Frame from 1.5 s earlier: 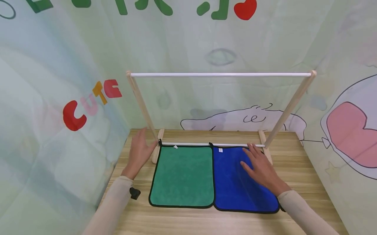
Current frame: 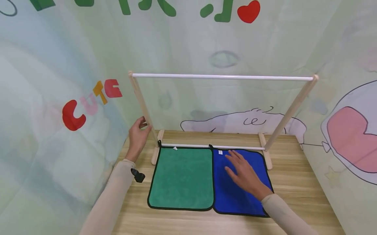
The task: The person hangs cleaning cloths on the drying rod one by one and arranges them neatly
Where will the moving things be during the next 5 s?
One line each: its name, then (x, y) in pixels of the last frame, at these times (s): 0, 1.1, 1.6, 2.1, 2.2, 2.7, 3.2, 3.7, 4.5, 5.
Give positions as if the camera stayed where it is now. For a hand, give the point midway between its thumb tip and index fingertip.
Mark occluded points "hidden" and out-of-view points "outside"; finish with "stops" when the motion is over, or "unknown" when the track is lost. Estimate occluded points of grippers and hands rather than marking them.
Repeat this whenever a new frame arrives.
right hand: (218, 161) (202, 164) (197, 165) (192, 165) (191, 165) (185, 166) (183, 163) (180, 158) stops

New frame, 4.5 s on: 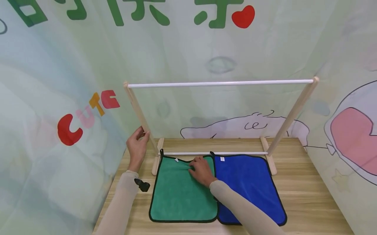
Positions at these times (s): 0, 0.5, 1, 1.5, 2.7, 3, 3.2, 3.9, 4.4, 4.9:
green cloth with black trim: (185, 189) (184, 190) (184, 188) (184, 183) (180, 158) (177, 152) (177, 149) (176, 137) (175, 129) (175, 119)
right hand: (182, 167) (180, 166) (178, 163) (176, 159) (175, 135) (174, 129) (174, 125) (172, 110) (172, 99) (170, 85)

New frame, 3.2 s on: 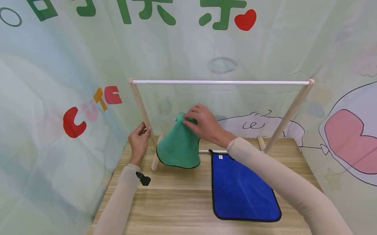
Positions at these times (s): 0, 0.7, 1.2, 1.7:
green cloth with black trim: (179, 143) (179, 132) (178, 124) (179, 115)
right hand: (176, 121) (175, 107) (175, 96) (174, 83)

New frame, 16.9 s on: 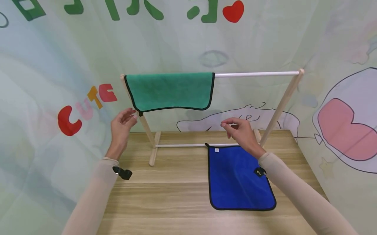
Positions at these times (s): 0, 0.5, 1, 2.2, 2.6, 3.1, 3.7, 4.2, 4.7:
left hand: (130, 112) (133, 116) (136, 119) stops
right hand: (214, 124) (217, 132) (220, 139) (228, 155) (232, 159) (231, 162) (226, 156) (227, 158) (227, 160)

